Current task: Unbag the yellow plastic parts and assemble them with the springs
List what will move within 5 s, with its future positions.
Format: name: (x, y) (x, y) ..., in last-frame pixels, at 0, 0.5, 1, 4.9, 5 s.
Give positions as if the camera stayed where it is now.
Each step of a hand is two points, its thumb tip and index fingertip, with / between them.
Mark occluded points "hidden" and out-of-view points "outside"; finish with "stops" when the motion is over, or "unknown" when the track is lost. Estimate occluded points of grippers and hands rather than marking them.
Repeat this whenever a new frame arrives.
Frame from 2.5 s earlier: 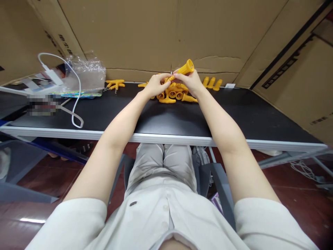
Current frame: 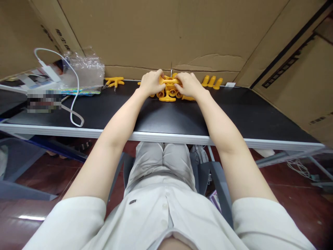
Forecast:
yellow T-handle corkscrew: (162, 81) (162, 81) (162, 79) (117, 78) (116, 78)
yellow flared corkscrew sleeve: (175, 81) (176, 79) (186, 74) hidden hidden
left hand: (163, 86)/(164, 78) (164, 86)/(163, 81) (159, 85)/(160, 80) (122, 79)/(120, 82) (122, 80)/(122, 79)
right hand: (175, 85)/(172, 80) (177, 82)/(174, 76) (182, 75)/(180, 71) (189, 76)/(193, 68) (182, 89)/(188, 78)

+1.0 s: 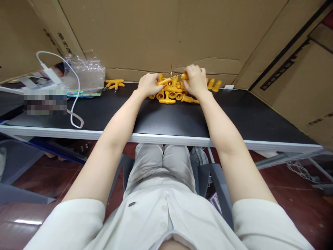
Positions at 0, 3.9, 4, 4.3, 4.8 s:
yellow T-handle corkscrew: (162, 82) (117, 81) stops
yellow T-handle corkscrew: hidden (202, 103) (202, 103) (194, 92) (180, 72)
yellow flared corkscrew sleeve: (188, 99) (188, 99) (188, 99) (186, 98) (193, 73)
left hand: (159, 87)/(159, 82) (122, 81)/(121, 84) (122, 82)/(122, 81) (136, 76)/(134, 70) (173, 87)/(176, 71)
right hand: (181, 78)/(180, 74) (188, 79)/(192, 71) (181, 91)/(187, 80) (179, 104)/(183, 99) (185, 75)/(185, 68)

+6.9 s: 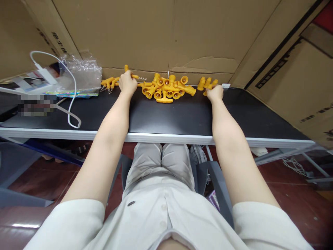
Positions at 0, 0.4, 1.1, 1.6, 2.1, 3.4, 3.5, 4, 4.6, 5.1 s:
yellow T-handle corkscrew: (129, 74) (114, 68) (118, 74) (123, 84) stops
yellow flared corkscrew sleeve: (190, 90) (190, 90) (190, 90) (190, 90) (189, 91) (174, 80) (174, 79) (171, 82) (174, 79) (174, 81)
left hand: (139, 78)/(137, 74) (126, 77)/(125, 73) (124, 87)/(126, 79) (126, 91)/(124, 83) (130, 90)/(126, 86) (163, 84)/(164, 75) (163, 84)/(164, 76) (160, 89)/(160, 83) (163, 83)/(166, 75) (166, 89)/(164, 81)
right hand: (206, 90)/(210, 88) (204, 93)/(203, 92) (204, 93)/(207, 92) (202, 94)/(203, 90) (191, 88)/(190, 87) (174, 81)/(171, 78) (174, 80)/(172, 78) (171, 81)/(170, 81) (176, 82)/(173, 79) (178, 78)/(175, 79)

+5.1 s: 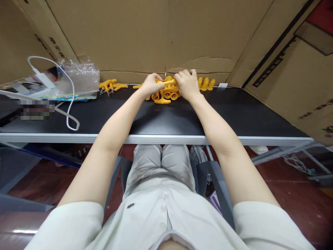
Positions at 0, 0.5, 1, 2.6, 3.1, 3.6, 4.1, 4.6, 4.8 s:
yellow T-handle corkscrew: (160, 83) (161, 82) (159, 81) (129, 76) (123, 82) (120, 83) (117, 83) stops
yellow flared corkscrew sleeve: (172, 82) (171, 83) (171, 82) hidden (210, 92) hidden hidden hidden hidden
left hand: (164, 90)/(161, 82) (160, 89)/(163, 79) (163, 85)/(162, 78) (136, 78)/(132, 75) (132, 74)/(129, 76) unknown
right hand: (175, 79)/(173, 80) (173, 85)/(172, 81) (174, 83)/(171, 82) unknown

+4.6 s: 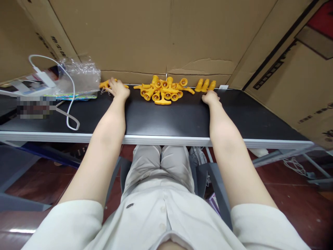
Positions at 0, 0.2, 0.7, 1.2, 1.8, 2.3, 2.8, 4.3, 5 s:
yellow flared corkscrew sleeve: hidden hidden (175, 90) (175, 90) (171, 87) (173, 82) (172, 84) (170, 85) (202, 82)
left hand: (129, 91)/(124, 81) (143, 85)/(144, 74) (166, 97)/(172, 92) (168, 92)/(172, 90) (164, 92)/(167, 87) (163, 86)/(166, 77) (162, 91)/(164, 80) (162, 90)/(159, 86) (157, 86)/(156, 85)

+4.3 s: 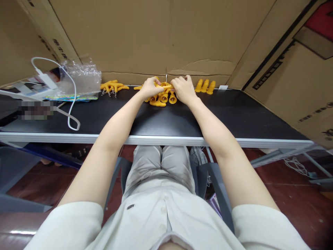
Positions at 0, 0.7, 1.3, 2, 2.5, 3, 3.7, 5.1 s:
yellow T-handle corkscrew: (160, 86) (158, 83) (134, 77) (119, 73) (116, 83) stops
yellow flared corkscrew sleeve: (170, 86) (202, 82) (202, 92) (200, 93) (200, 93) hidden hidden hidden
left hand: (162, 91)/(159, 87) (157, 87)/(156, 86) (139, 82)/(136, 79) (127, 89)/(124, 79) (123, 88)/(120, 85) unknown
right hand: (172, 86)/(169, 85) (198, 80)/(199, 80) (201, 93)/(201, 92) (197, 97)/(195, 96) (195, 96)/(196, 95) (193, 93)/(194, 86) (185, 92)/(187, 85) (190, 85)/(187, 81)

